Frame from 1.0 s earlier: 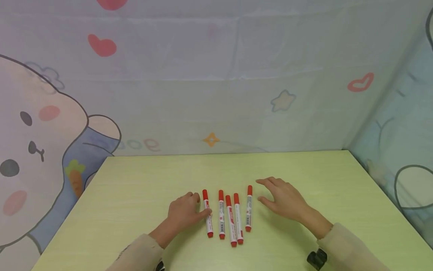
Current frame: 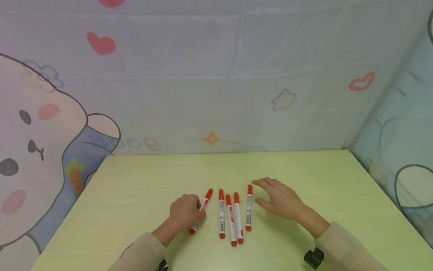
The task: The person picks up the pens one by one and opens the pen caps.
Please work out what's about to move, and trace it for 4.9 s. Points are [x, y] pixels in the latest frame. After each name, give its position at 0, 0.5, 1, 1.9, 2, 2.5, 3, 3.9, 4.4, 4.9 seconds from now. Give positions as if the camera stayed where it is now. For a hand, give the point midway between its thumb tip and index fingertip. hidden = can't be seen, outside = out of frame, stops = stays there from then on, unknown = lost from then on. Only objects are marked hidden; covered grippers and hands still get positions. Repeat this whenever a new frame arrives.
red and white marker: [201, 212] [199, 203] [202, 197] [217, 193] [219, 194] [225, 196] [229, 198] [230, 197] [229, 196] [230, 193]
red marker cap: [209, 193] [210, 192] [216, 189] [232, 190] [234, 192] [240, 195] [244, 196] [248, 196] [248, 195] [250, 191]
left hand: [201, 208] [197, 202] [200, 195] [211, 191] [212, 192] [219, 194] [222, 195] [221, 195] [218, 194] [219, 192]
right hand: [250, 188] [248, 190] [246, 188] [242, 188] [241, 188] [238, 192] [238, 196] [241, 195] stops

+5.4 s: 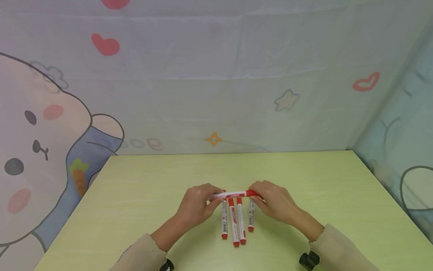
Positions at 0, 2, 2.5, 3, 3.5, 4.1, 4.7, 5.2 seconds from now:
red and white marker: [233, 195] [179, 183] [189, 187] [175, 186] [152, 186] [141, 188] [138, 191] [136, 192]
red marker cap: [252, 193] [304, 183] [297, 182] [300, 179] [304, 182] [304, 184] [301, 189] [302, 188]
left hand: [221, 193] [177, 186] [184, 187] [170, 186] [151, 187] [141, 189] [138, 192] [136, 194]
right hand: [246, 194] [292, 186] [288, 183] [291, 182] [295, 184] [294, 186] [292, 189] [293, 189]

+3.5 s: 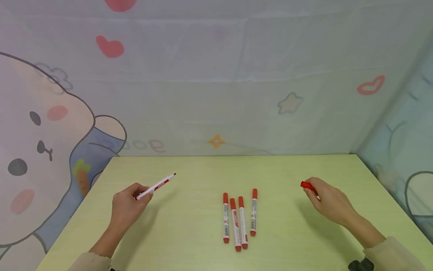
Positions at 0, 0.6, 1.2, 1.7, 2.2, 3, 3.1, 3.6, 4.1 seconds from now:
red and white marker: [154, 187] [143, 190] [140, 193] stops
left hand: [153, 189] [142, 191] [139, 194] [138, 195] [136, 196] [139, 199] stops

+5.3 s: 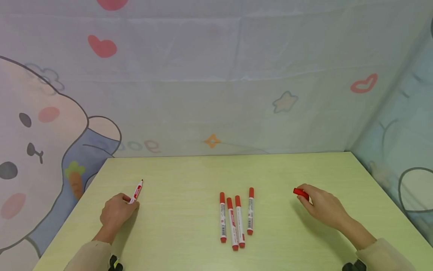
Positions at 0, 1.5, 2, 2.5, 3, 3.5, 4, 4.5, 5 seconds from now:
red marker cap: [300, 193] [306, 186] [309, 186] [312, 185] stops
left hand: [137, 199] [143, 188] [153, 190] [163, 194] [173, 198] [177, 198] [177, 199] stops
right hand: [291, 192] [297, 186] [301, 185] [304, 184] [307, 185] [307, 188] [307, 189] [307, 188] [309, 186]

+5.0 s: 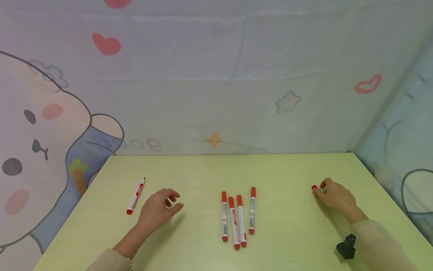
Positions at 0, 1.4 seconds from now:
left hand: [182, 197] [205, 199]
right hand: [311, 186] [297, 177]

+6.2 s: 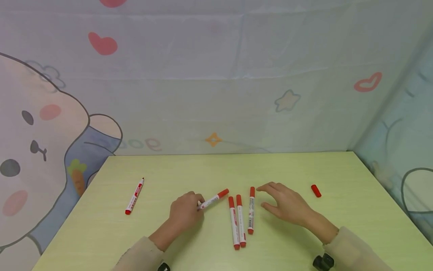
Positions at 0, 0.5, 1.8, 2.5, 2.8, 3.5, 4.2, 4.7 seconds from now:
red and white marker: [210, 202] [211, 199] [230, 204] [236, 207] [237, 207] [237, 207] [236, 205] [235, 203]
left hand: [201, 203] [201, 199] [215, 201] [221, 204] stops
right hand: [256, 194] [253, 194] [245, 198] [245, 203] [244, 204] [245, 204] [245, 202] [247, 201]

